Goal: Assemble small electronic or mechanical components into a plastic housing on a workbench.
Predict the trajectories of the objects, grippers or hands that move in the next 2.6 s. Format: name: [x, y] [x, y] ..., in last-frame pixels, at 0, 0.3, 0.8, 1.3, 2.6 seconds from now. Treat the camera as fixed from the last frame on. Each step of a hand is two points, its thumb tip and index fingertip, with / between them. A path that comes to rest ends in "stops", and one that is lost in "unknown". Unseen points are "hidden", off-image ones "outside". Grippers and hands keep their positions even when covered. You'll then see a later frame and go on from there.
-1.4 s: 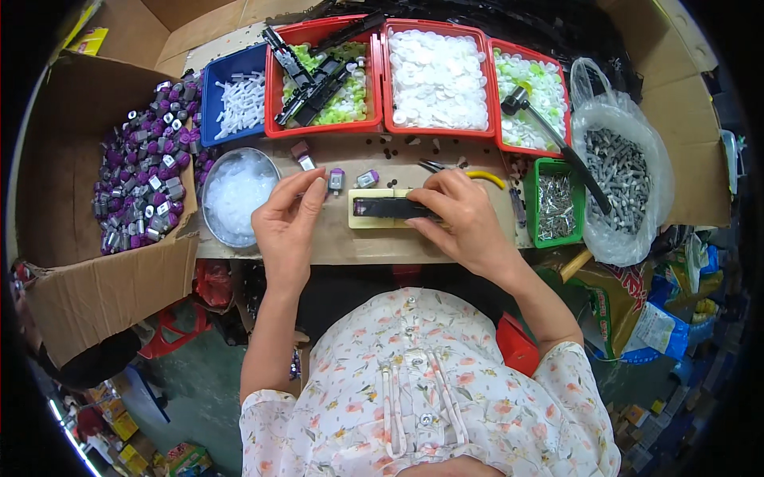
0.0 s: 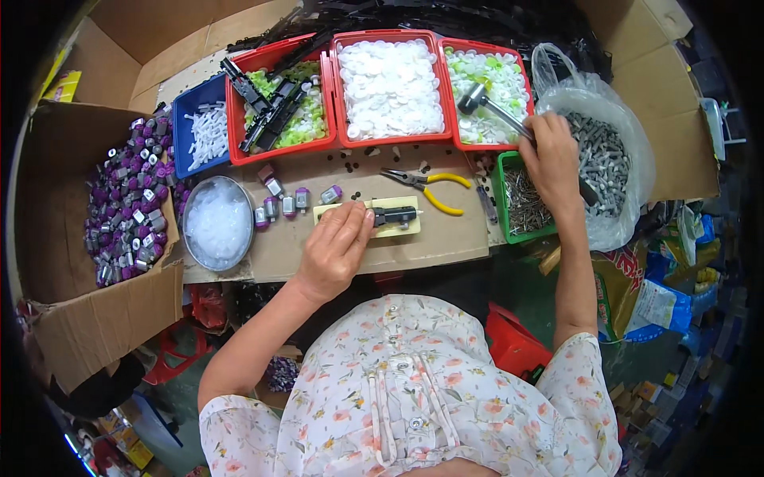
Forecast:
small hammer with black grip: [521, 130] [482, 212] [437, 240] [457, 238] [408, 227]
left hand: [367, 231]/[368, 213] [363, 233]/[367, 212] [364, 229]/[370, 212] [366, 226]/[371, 212] [381, 244]/[383, 227]
right hand: [529, 134]/[531, 124] [485, 224]/[487, 208] [449, 255]/[444, 229] [468, 252]/[467, 222] [421, 237]/[405, 207]

